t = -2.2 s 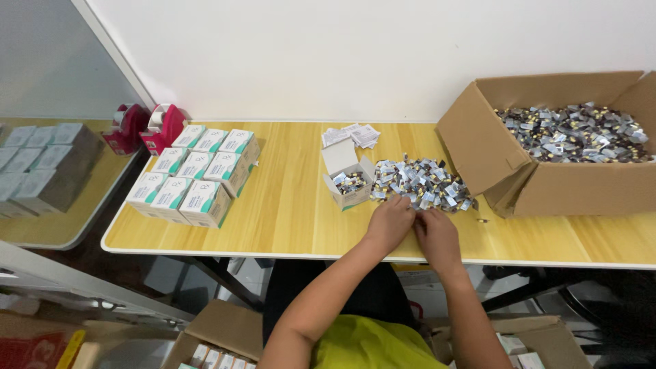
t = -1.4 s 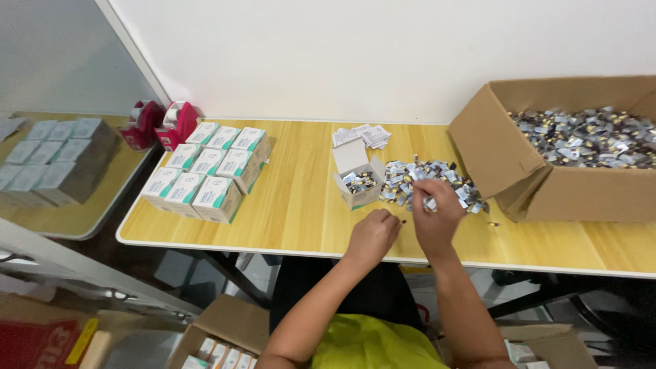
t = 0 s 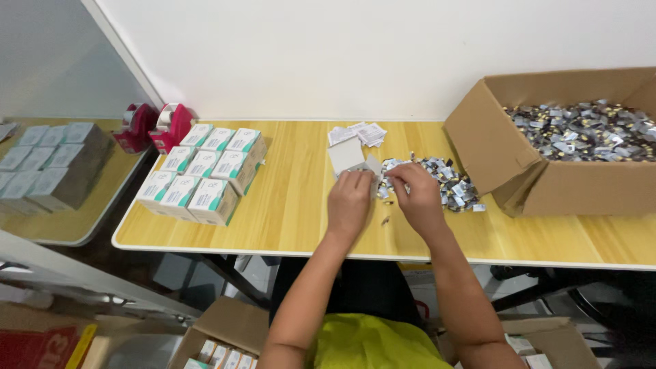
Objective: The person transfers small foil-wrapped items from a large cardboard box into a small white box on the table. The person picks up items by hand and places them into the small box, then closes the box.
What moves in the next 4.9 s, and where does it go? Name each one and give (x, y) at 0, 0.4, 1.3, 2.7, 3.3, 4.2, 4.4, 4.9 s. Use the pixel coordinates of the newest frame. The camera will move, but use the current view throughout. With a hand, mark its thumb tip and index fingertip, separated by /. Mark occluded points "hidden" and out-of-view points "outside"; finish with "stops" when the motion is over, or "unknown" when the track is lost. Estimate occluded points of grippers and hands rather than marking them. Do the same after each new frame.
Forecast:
left hand: (367, 189)/(371, 178) (369, 196)/(371, 185) (399, 203)/(405, 191) (380, 204)/(383, 189) (379, 218)/(380, 215) (369, 220)/(369, 218) (372, 210)/(374, 204) (375, 211)/(375, 207)
right hand: (392, 182)/(391, 177) (392, 216)/(390, 213) (407, 218)/(409, 215) (410, 208)/(410, 206) (391, 181)/(390, 177) (396, 194)/(392, 188) (400, 217)/(396, 211) (381, 171)/(383, 164)

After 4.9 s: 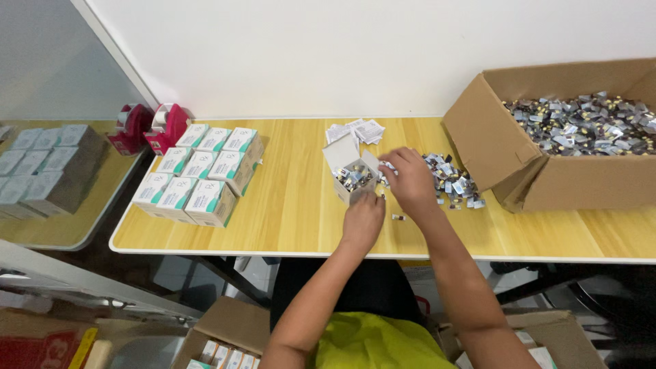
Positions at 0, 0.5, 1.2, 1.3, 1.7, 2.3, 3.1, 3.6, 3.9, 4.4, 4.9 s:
left hand: (377, 208)/(377, 205) (359, 180)/(360, 167) (396, 229)/(399, 224) (395, 231)/(397, 227) (359, 180)/(354, 166) (358, 195)/(356, 181) (390, 213)/(395, 198) (403, 200)/(401, 200) (388, 209)/(386, 203) (358, 199)/(360, 184) (373, 222)/(374, 219)
right hand: (383, 168)/(385, 161) (411, 207)/(410, 198) (381, 195)/(383, 185) (383, 196)/(384, 190) (389, 171)/(390, 168) (398, 217)/(400, 207) (420, 191)/(420, 180) (424, 198)/(426, 194) (396, 170)/(398, 163) (411, 206)/(408, 198) (384, 185)/(385, 183)

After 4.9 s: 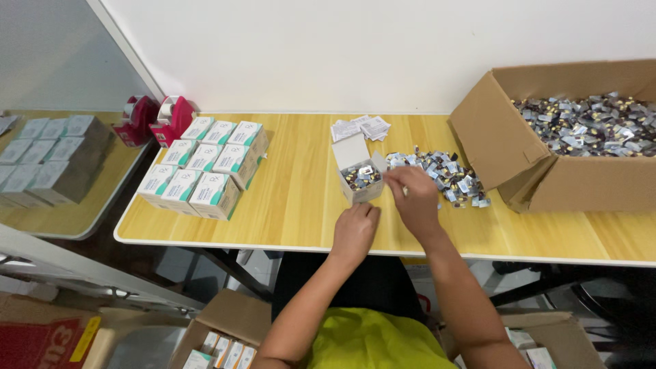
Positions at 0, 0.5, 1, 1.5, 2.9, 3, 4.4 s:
left hand: (375, 220)/(375, 217) (393, 196)/(394, 189) (400, 219)/(398, 216) (386, 201)/(391, 189) (400, 213)/(398, 213) (396, 212)/(395, 212) (387, 208)/(388, 204)
right hand: (386, 182)/(387, 180) (430, 208)/(426, 198) (424, 204)/(424, 203) (419, 210)/(417, 207) (409, 181)/(411, 175) (390, 168)/(391, 157) (383, 163)/(383, 154)

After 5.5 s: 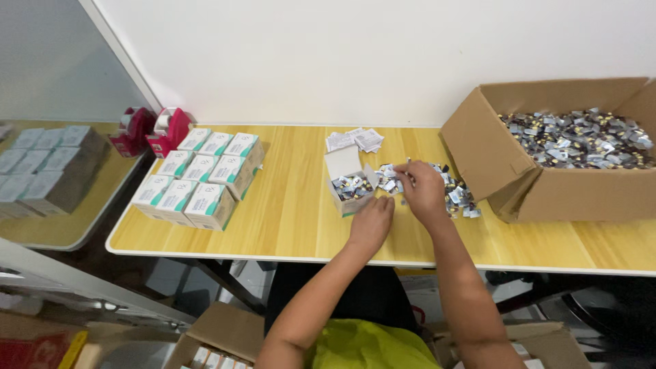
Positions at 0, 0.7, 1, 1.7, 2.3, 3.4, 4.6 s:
left hand: (386, 215)/(388, 206) (354, 183)/(351, 176) (385, 210)/(381, 205) (392, 209)/(393, 201) (379, 202)/(383, 196) (408, 215)/(405, 208) (326, 180)/(306, 180)
right hand: (398, 175)/(398, 169) (382, 175)/(382, 169) (393, 173)/(392, 168) (416, 207)/(410, 204) (414, 207)/(415, 207) (421, 224)/(420, 221) (371, 171)/(376, 177)

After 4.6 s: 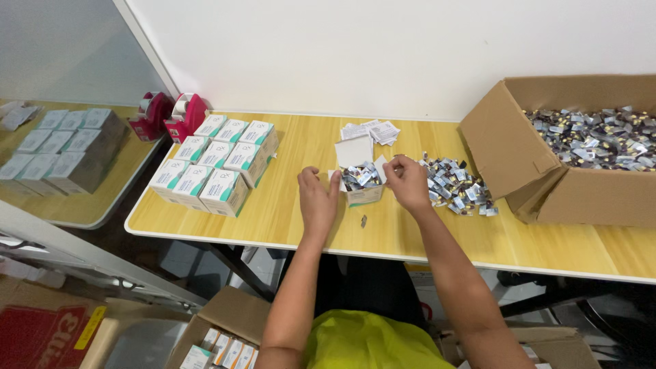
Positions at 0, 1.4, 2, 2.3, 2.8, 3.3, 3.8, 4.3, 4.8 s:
left hand: (338, 173)/(318, 172) (356, 193)/(350, 183) (355, 177)/(350, 175) (355, 177)/(345, 158) (347, 170)/(341, 180) (358, 175)/(355, 159) (352, 174)/(361, 167) (355, 172)/(361, 167) (360, 185)/(365, 169)
right hand: (384, 165)/(389, 172) (371, 190)/(371, 181) (371, 184)/(370, 178) (377, 176)/(388, 164) (382, 175)/(390, 168) (374, 173)/(386, 154) (375, 182)/(373, 176) stops

